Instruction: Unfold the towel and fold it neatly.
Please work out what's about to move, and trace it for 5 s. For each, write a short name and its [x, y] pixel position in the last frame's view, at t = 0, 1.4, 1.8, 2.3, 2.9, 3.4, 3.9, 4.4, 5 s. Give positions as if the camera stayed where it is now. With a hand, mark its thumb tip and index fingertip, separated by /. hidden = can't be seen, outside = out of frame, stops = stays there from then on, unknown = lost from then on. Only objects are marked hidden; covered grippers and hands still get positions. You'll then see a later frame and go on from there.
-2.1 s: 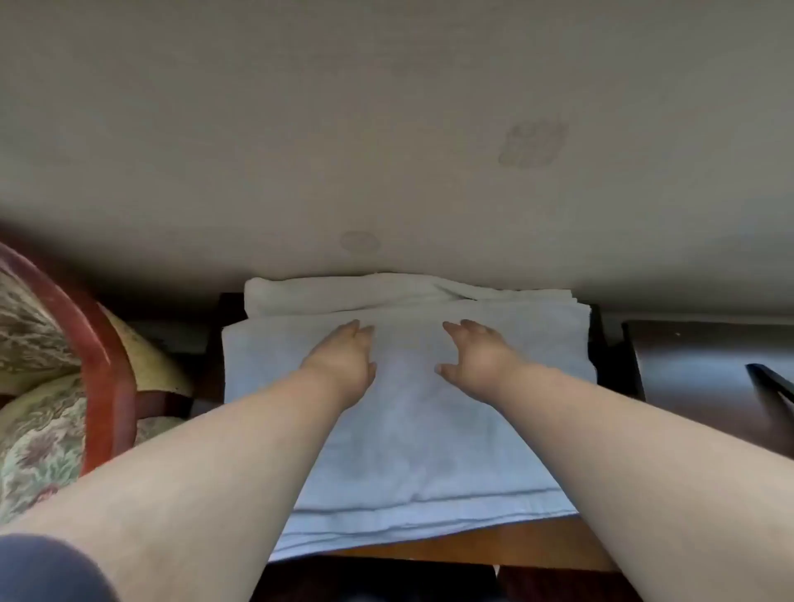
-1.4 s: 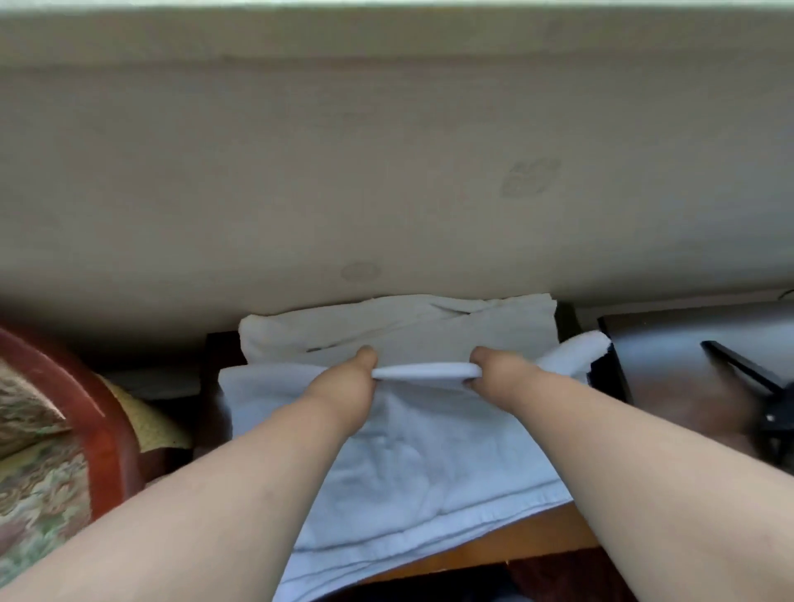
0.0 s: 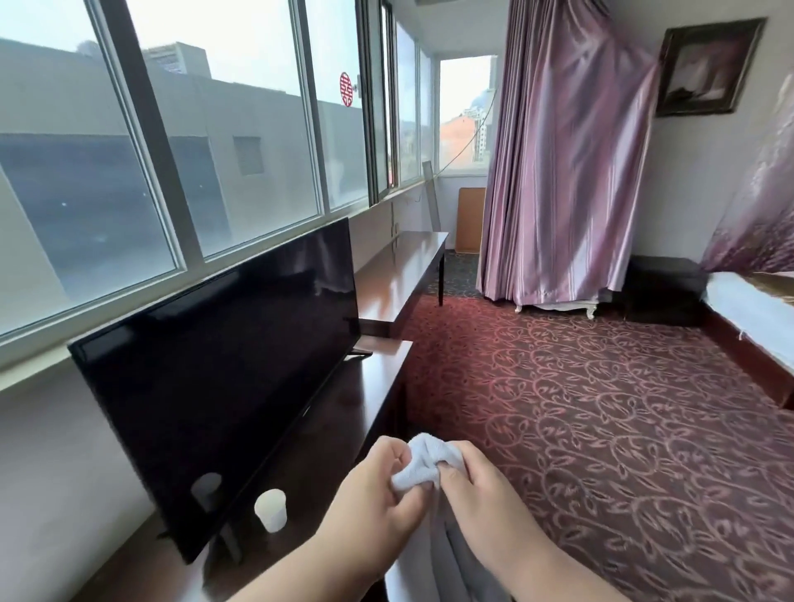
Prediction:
white towel: [428, 528] [463, 243] [425, 239] [414, 243] [397, 267] [392, 287] [387, 283] [378, 274] [398, 272]
left hand: [424, 488]/[413, 473] [458, 227]/[453, 226] [422, 229]/[420, 222] [402, 237]/[399, 232] [371, 258]/[369, 259] [371, 281]/[368, 289] [357, 286]/[346, 288] [401, 259]/[397, 262] [379, 255]/[375, 255]
right hand: [440, 462]/[427, 465] [459, 221]/[452, 225] [420, 220]/[417, 221] [400, 228]/[400, 233] [381, 250]/[380, 252] [392, 271]/[392, 275] [382, 261]/[381, 262] [387, 260]/[388, 263] [388, 257]/[388, 260]

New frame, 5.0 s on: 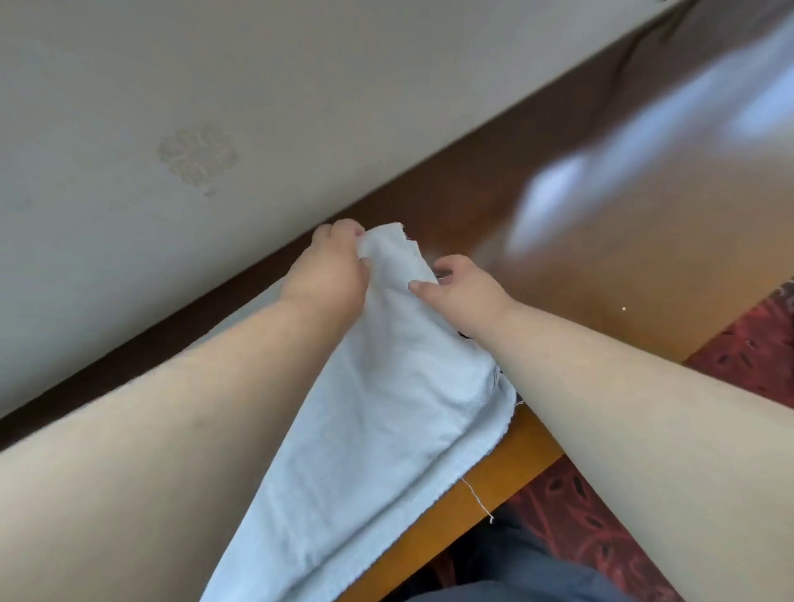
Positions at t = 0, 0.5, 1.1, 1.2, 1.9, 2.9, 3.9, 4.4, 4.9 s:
white towel: [347, 447] [348, 445] [350, 435] [349, 426] [282, 409] [270, 433] [295, 424] [275, 447] [309, 434]
left hand: [360, 257]/[356, 232] [389, 243]/[372, 235] [360, 217]/[324, 212] [394, 262]/[352, 209] [438, 456]/[431, 419] [412, 480]/[411, 475] [430, 461]/[433, 468] [387, 461]/[366, 402] [271, 580]/[203, 544]
right hand: [409, 281]/[430, 266] [529, 352]/[532, 357] [552, 387]/[557, 385] [544, 360]/[557, 365] [485, 355]/[488, 366] [513, 388]/[504, 374] [546, 402]/[553, 397] [456, 374]/[426, 330] [419, 431]/[391, 353]

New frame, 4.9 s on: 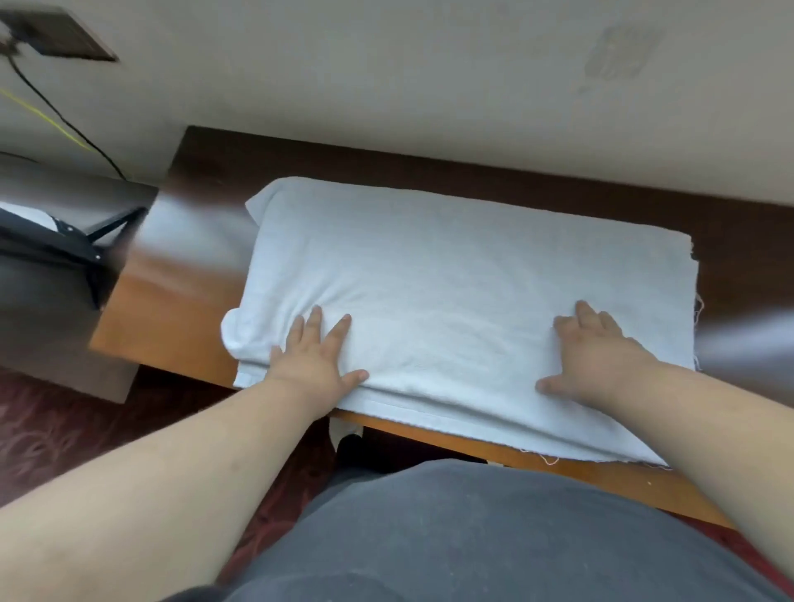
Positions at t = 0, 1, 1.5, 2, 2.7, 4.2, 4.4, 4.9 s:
white towel: [459, 310] [389, 300] [370, 297] [378, 288] [359, 291] [351, 290] [365, 295] [385, 301]
left hand: [365, 369]/[344, 312] [243, 319]/[243, 308] [214, 321]/[210, 313] [241, 322]/[245, 336] [212, 318]/[204, 319] [249, 198]/[255, 190] [251, 201]/[252, 188] [207, 340]/[203, 333]
right hand: [534, 379]/[557, 314] [271, 332]/[267, 305] [262, 321]/[259, 302] [271, 304]/[263, 307] [244, 306]/[251, 296] [183, 347]/[187, 347] [206, 357]/[211, 357] [339, 398]/[355, 371]

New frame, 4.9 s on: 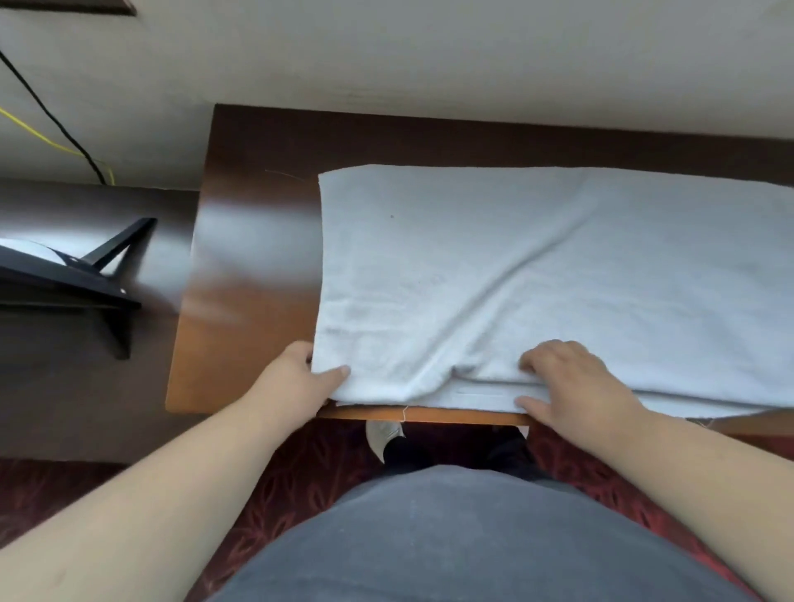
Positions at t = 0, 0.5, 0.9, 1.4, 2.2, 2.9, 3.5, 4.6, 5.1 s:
white towel: [571, 288] [562, 294] [528, 289] [588, 292] [625, 303] [595, 305] [570, 294] [532, 304] [439, 311]
left hand: [346, 366]/[328, 358] [341, 377]/[320, 360] [450, 405]/[457, 366] [582, 403]/[575, 370] [655, 392]/[650, 377] [646, 420]/[640, 379] [625, 389]/[619, 358] [527, 310]/[545, 305] [336, 326]/[331, 339]
right hand: [519, 401]/[522, 368] [562, 394]/[536, 381] [767, 377]/[761, 381] outside outside outside outside/[793, 313] [593, 117]/[587, 124] [345, 183]/[344, 196]

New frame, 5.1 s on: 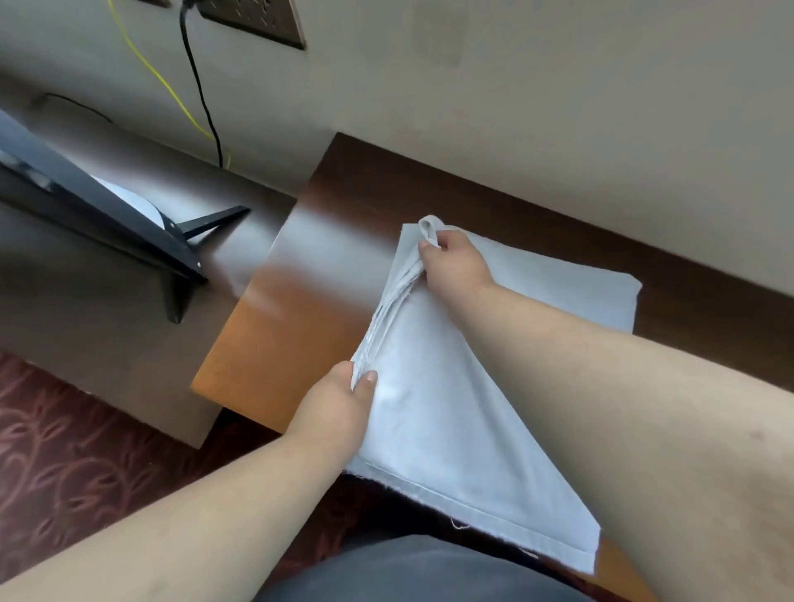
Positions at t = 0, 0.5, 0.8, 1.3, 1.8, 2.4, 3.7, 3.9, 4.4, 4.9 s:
white towel: [471, 391] [472, 381] [476, 375] [472, 382] [561, 377] [577, 381] [616, 380] [614, 381] [627, 367] [691, 391]
left hand: [368, 367]/[358, 376] [452, 299]/[461, 256] [457, 296]/[450, 230] [451, 246]/[435, 226] [463, 331]/[439, 316] [546, 247]/[505, 241] [571, 226]/[532, 205] [569, 243]/[531, 235] [568, 229]/[547, 204] [564, 325]/[588, 301]
right hand: [425, 238]/[420, 249] [489, 276]/[496, 244] [577, 310]/[624, 287] [568, 438]/[576, 426] [668, 309]/[680, 279] [727, 329]/[728, 338] [772, 314]/[782, 322] [744, 315]/[757, 325] [774, 315]/[772, 303] outside

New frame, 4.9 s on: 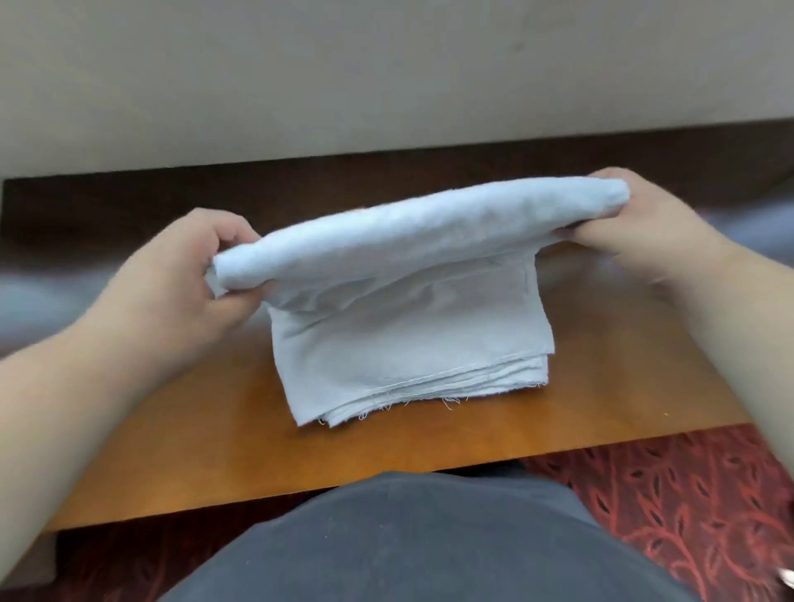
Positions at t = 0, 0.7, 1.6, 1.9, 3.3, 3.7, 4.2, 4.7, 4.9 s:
white towel: [412, 285] [425, 355] [421, 348] [425, 350] outside outside outside outside outside
left hand: [260, 290]/[259, 258] [318, 478]/[306, 435] [405, 378]/[399, 312] [374, 359]/[371, 306] [701, 372]/[695, 365] outside outside outside outside/[764, 133]
right hand: [559, 234]/[556, 206] [584, 363]/[549, 359] [462, 329]/[479, 273] [491, 321]/[511, 272] outside outside outside outside outside

